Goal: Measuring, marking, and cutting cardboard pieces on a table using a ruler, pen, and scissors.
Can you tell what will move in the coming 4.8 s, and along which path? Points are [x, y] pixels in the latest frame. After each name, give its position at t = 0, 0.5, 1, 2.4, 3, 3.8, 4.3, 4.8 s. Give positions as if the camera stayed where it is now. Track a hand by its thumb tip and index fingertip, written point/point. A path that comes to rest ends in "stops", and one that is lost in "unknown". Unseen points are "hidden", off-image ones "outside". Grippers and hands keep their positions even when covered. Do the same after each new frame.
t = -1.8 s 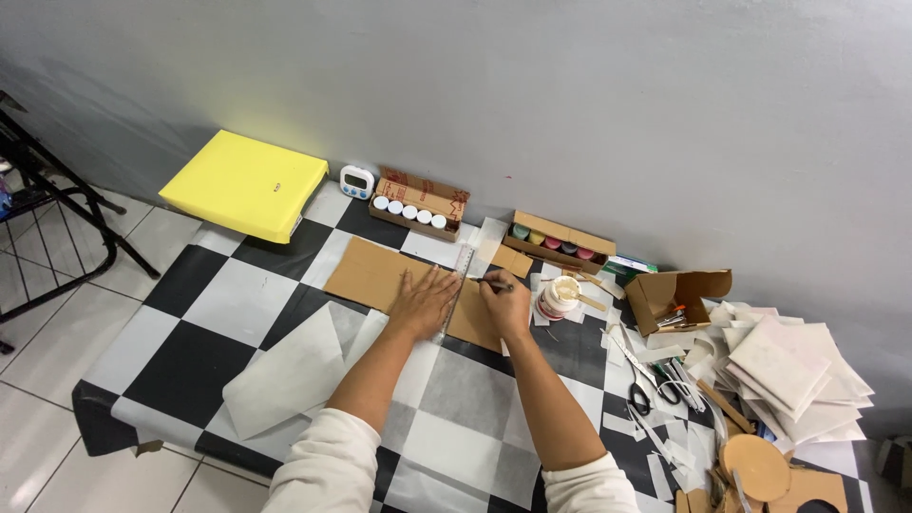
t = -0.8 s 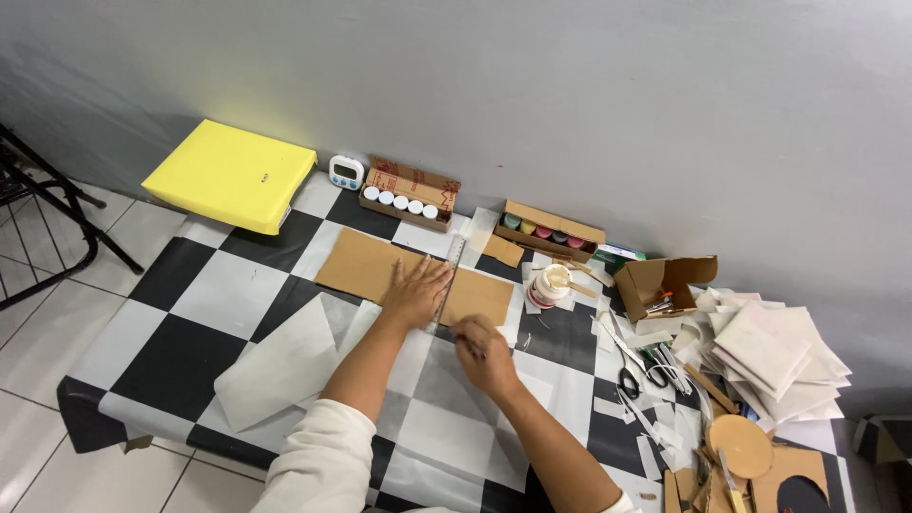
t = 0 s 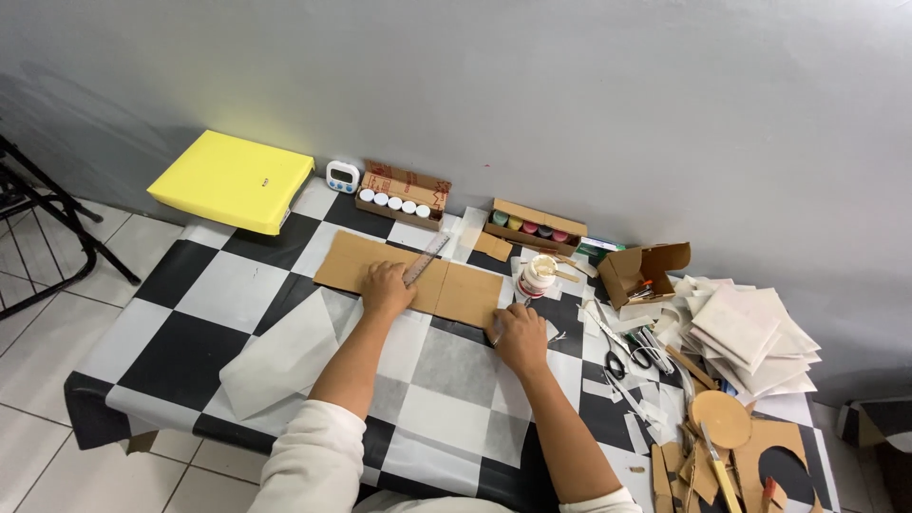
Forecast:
brown cardboard strip: [409, 281] [409, 281] [409, 281] [438, 333] stops
clear plastic ruler: [418, 268] [413, 270] [413, 267] [453, 309] [453, 309] [451, 310] [451, 313] [444, 309]
pen: [510, 319] [504, 318] [505, 313] [543, 345] [523, 331] stops
left hand: [415, 285]/[405, 272] [413, 285]/[399, 276] [415, 289]/[403, 276] [460, 324]/[466, 312] [455, 320]/[456, 306] [453, 314]/[451, 309] [454, 318]/[455, 315] [447, 310]/[452, 308]
right hand: [491, 328]/[497, 315] [485, 322]/[498, 314] [490, 313]/[498, 308] [545, 348]/[529, 333] [508, 323]/[511, 318] [509, 322]/[509, 311] stops

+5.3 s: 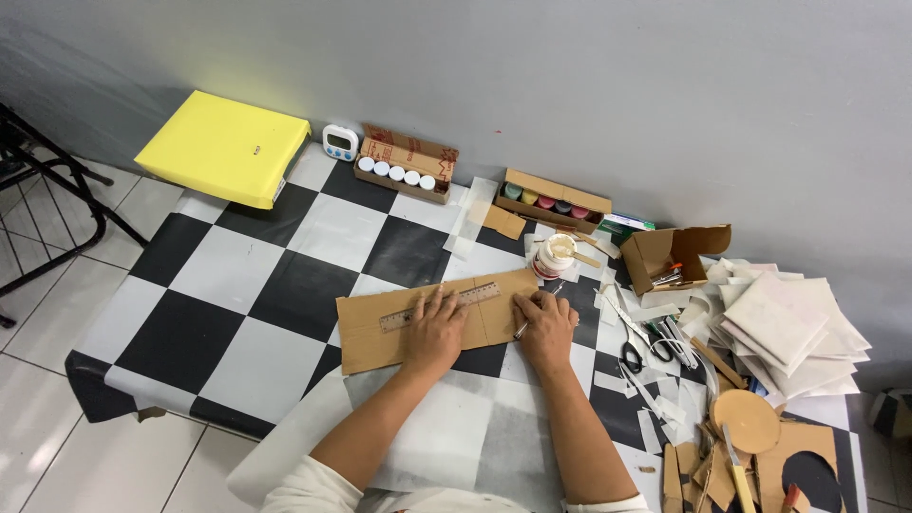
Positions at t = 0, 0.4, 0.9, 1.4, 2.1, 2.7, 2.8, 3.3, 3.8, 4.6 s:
clear plastic ruler: [440, 306] [439, 306] [439, 305] [443, 296] [429, 313] [467, 292] [469, 290] [473, 286] stops
left hand: [462, 321]/[466, 307] [458, 320]/[466, 309] [455, 311]/[462, 299] [458, 298]/[458, 293] [437, 333]/[443, 315] [489, 295]/[486, 280] [493, 293]/[488, 278] [490, 290]/[488, 272] [455, 294]/[462, 282] [458, 294]/[465, 285]
right hand: [517, 309]/[517, 300] [517, 309]/[518, 301] [515, 309]/[517, 299] [515, 308]/[516, 299] [515, 307]/[516, 299] [516, 309]/[528, 293] [516, 309]/[527, 296] [517, 309]/[526, 290] [517, 310]/[525, 287] [516, 312]/[542, 283]

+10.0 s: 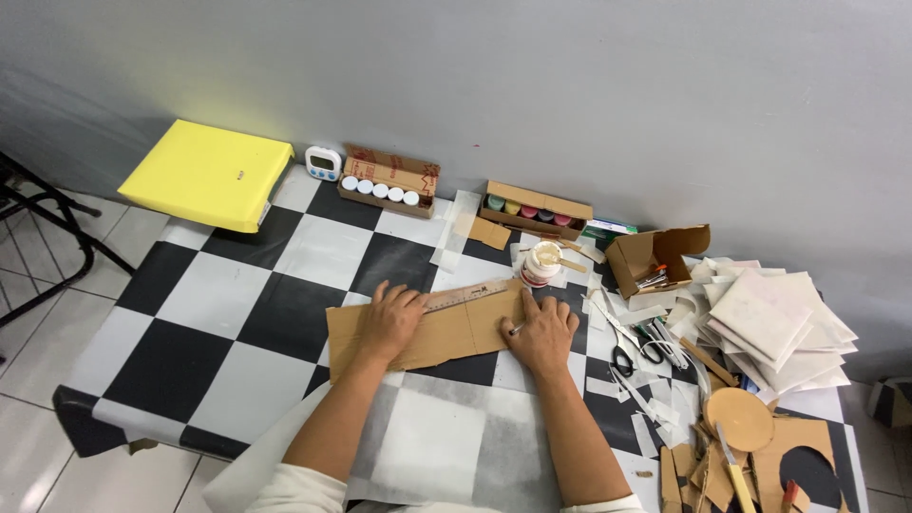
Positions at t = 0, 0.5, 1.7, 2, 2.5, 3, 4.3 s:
clear plastic ruler: [449, 298] [443, 297] [408, 301] [407, 303] [406, 304] [404, 305] [397, 308]
pen: [522, 325] [522, 325] [521, 327] [521, 326] [524, 325] [477, 312] [440, 303]
left hand: [426, 309]/[427, 298] [416, 310]/[423, 300] [386, 317]/[398, 304] [384, 317]/[395, 305] [383, 317]/[397, 306] [385, 316]/[392, 292] [386, 315]/[394, 309]
right hand: [505, 323]/[524, 292] [504, 321]/[524, 292] [505, 321]/[525, 293] [504, 321]/[524, 293] [506, 322]/[524, 297] [462, 298]/[463, 290] [417, 306]/[426, 301]

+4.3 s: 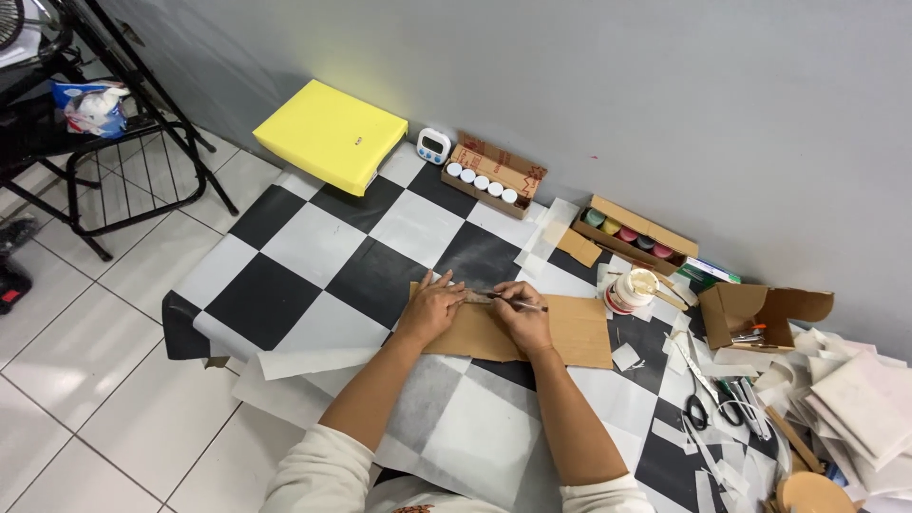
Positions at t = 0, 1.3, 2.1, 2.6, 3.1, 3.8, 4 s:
brown cardboard strip: [504, 326] [504, 326] [504, 326] [504, 326] [507, 325] [555, 333] [557, 331]
clear plastic ruler: [472, 296] [471, 296] [471, 295] [470, 295] [480, 293] [538, 297] [540, 295]
pen: [519, 302] [518, 315] [517, 316] [519, 315] [547, 326] [601, 360] [601, 360]
left hand: [460, 301]/[468, 297] [458, 302]/[468, 298] [457, 301]/[468, 297] [458, 302]/[467, 297] [463, 298]/[474, 293] [520, 292]/[534, 284] [523, 288]/[531, 286]
right hand: [495, 299]/[505, 296] [495, 312]/[503, 312] [494, 312]/[501, 311] [496, 312]/[500, 312] [528, 309]/[532, 293] [579, 340]/[597, 321] [582, 340]/[600, 321]

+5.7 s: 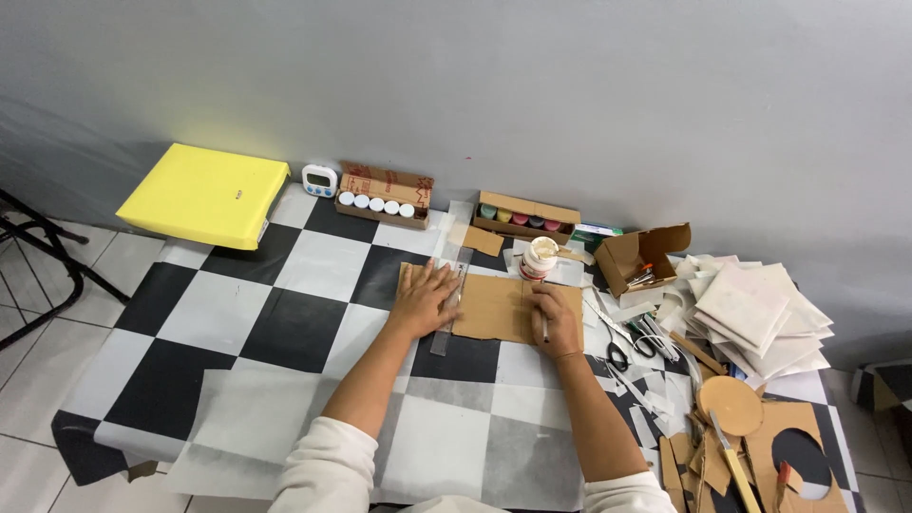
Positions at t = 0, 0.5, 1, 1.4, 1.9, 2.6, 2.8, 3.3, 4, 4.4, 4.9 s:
left hand: [464, 312]/[460, 282] [463, 309]/[442, 311] [455, 307]/[443, 313] [467, 310]/[440, 313] [454, 304]/[447, 312] [462, 319]/[463, 294] [464, 323]/[462, 284] [470, 322]/[462, 278] [464, 335]/[461, 279] [463, 334]/[467, 288] [463, 335]/[462, 281]
right hand: [535, 306]/[527, 300] [522, 312]/[519, 310] stops

